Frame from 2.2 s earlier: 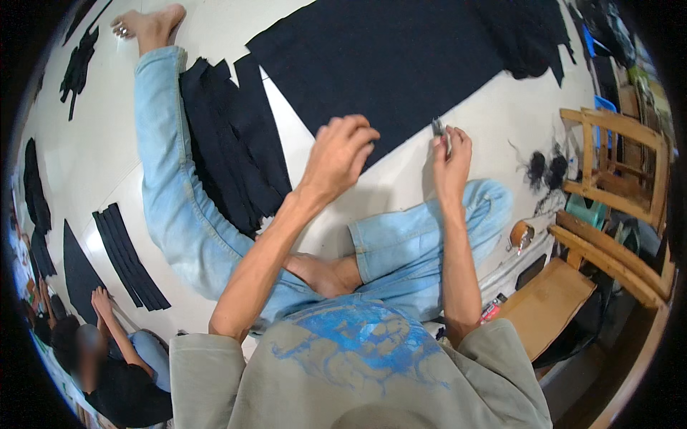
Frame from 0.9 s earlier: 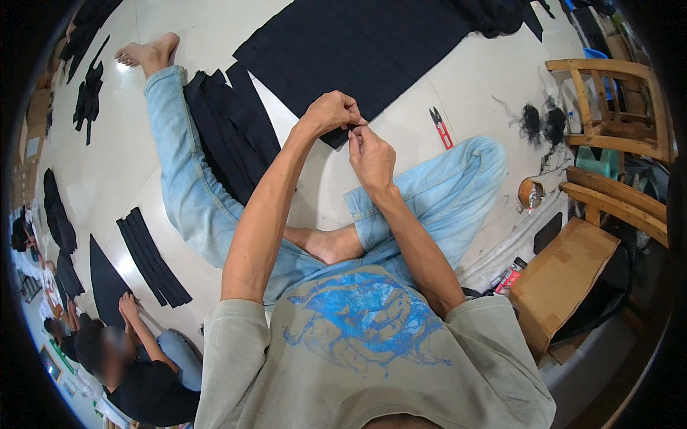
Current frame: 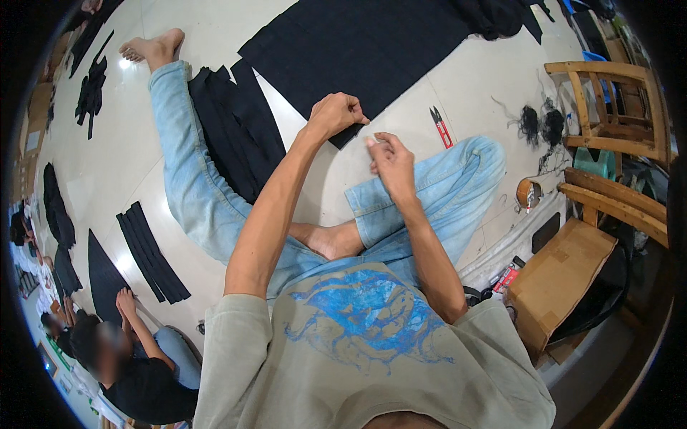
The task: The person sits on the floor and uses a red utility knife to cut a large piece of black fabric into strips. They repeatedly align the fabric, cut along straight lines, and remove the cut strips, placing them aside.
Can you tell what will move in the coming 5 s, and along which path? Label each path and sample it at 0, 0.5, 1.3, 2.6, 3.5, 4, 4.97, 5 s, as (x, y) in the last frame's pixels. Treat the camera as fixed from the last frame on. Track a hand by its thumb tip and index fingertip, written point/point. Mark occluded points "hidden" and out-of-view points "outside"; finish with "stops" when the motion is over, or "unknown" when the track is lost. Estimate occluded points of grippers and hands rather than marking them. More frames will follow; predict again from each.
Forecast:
large black fabric piece: (363, 48) (363, 49) (370, 30) stops
bundle of black thread: hidden (378, 140) (484, 269) (497, 256) (380, 124) (473, 246) (390, 161) (397, 169)
left hand: (367, 121)/(354, 120) (367, 120)/(354, 121) (339, 94)/(323, 68) (322, 66)/(295, 49) (355, 112)/(327, 81) (345, 106)/(323, 81) (343, 100)/(313, 72) (343, 100)/(313, 73)
right hand: (372, 142)/(372, 144) (381, 139)/(381, 145) (488, 257)/(485, 257) (523, 242)/(520, 256) (405, 110)/(391, 120) (493, 231)/(489, 242) (424, 142)/(417, 161) (429, 149)/(423, 168)

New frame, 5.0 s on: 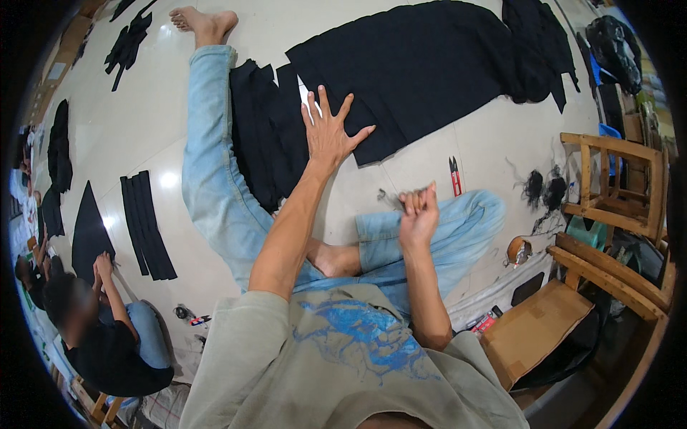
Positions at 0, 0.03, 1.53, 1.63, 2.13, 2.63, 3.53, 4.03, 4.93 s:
bundle of black thread: (404, 197) (408, 206) (429, 254) (441, 278) (377, 196) (398, 190) (380, 191) (407, 194) (384, 183)
right hand: (438, 187)/(428, 203) (441, 195)/(432, 211) (454, 237)/(445, 262) (464, 263)/(456, 288) (371, 202)/(380, 209) (434, 178)/(422, 195) (379, 190)/(387, 189) (439, 186)/(426, 202) (379, 190)/(388, 182)

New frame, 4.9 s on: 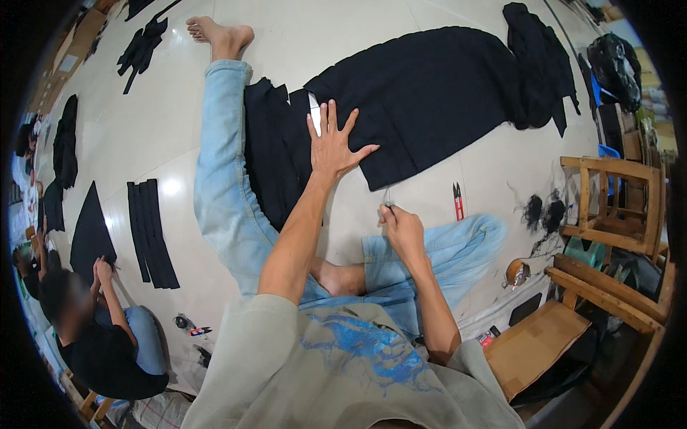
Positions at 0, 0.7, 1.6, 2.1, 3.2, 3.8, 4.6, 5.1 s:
bundle of black thread: (389, 206) (426, 241) (437, 255) (442, 282) (482, 334) (412, 202) (540, 272) (428, 200)
right hand: (384, 213)/(392, 206) (455, 234)/(443, 250) (459, 244)/(445, 260) (468, 270)/(456, 288) (503, 325)/(492, 338) (390, 213)/(408, 207) (542, 273)/(544, 264) (419, 197)/(422, 197)

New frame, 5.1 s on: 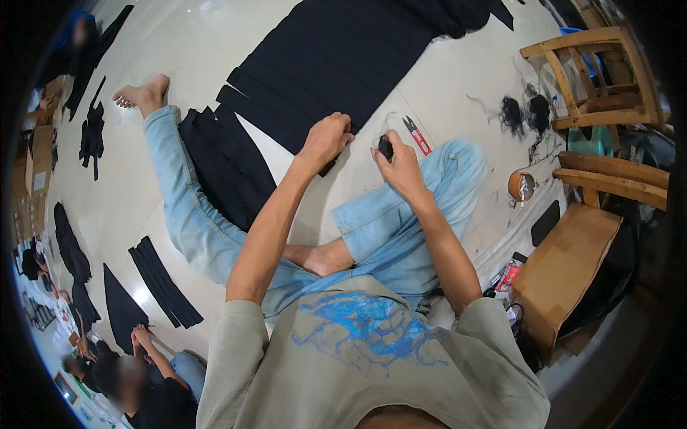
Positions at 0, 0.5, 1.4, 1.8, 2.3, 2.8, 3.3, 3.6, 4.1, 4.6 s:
large black fabric piece: (338, 59) (331, 65) (325, 77) (324, 80) (325, 79) (329, 72) (332, 71) (336, 67) (336, 63) (349, 45)
bundle of black thread: (385, 147) (372, 142) (365, 138) (357, 147) (358, 148) (372, 145) (382, 144) (369, 143) (397, 152) (441, 172)
left hand: (353, 136)/(346, 129) (348, 129)/(343, 133) (332, 142)/(335, 138) (335, 145)/(340, 139) (337, 147)/(341, 141) (339, 146)/(341, 141) (339, 145)/(340, 140) (338, 145)/(339, 140) (340, 143)/(338, 138) (314, 98)/(285, 81)
right hand: (373, 147)/(380, 146) (357, 139)/(365, 145) (351, 133)/(355, 142) (348, 147)/(355, 144) (349, 148)/(357, 146) (362, 146)/(366, 145) (378, 135)/(373, 141) (354, 140)/(362, 145) (394, 148)/(390, 154) (449, 161)/(447, 157)

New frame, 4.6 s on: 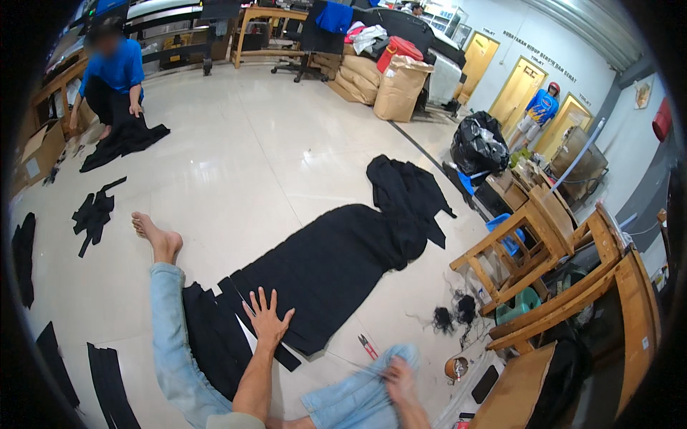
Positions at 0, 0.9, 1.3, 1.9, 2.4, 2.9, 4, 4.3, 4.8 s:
large black fabric piece: (327, 266) (327, 266) (328, 271) (323, 286) stops
bundle of black thread: (389, 371) (333, 352) (341, 350) (335, 354) (412, 400) (395, 378) (333, 355) (349, 371) (326, 359)
right hand: (395, 363)/(393, 360) (318, 361)/(332, 357) (355, 341)/(342, 349) (349, 342)/(340, 348) (422, 387)/(419, 400) (384, 380)/(389, 375) (341, 348)/(338, 355) (358, 357)/(359, 367) (317, 362)/(328, 361)

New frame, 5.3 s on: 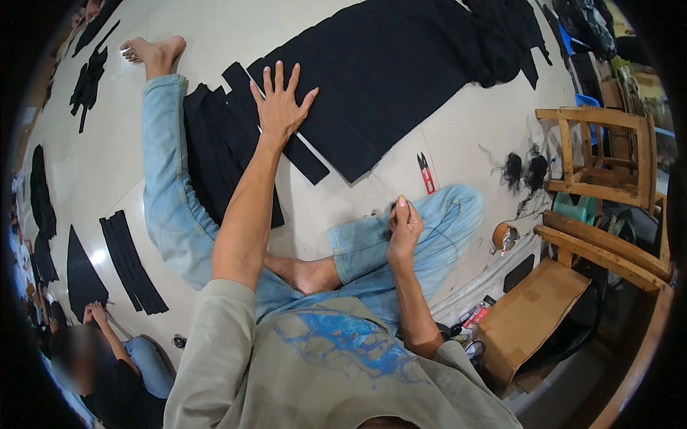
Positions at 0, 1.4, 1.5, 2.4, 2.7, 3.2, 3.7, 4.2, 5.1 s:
bundle of black thread: (395, 214) (404, 184) (400, 180) (419, 261) (417, 149) (445, 287) (377, 212) (416, 215) (388, 153)
right hand: (406, 198)/(395, 212) (416, 180)/(407, 180) (415, 174)/(406, 174) (416, 253)/(413, 262) (403, 163)/(412, 158) (443, 283)/(449, 295) (368, 209)/(384, 218) (446, 223)/(421, 191) (369, 164)/(387, 150)

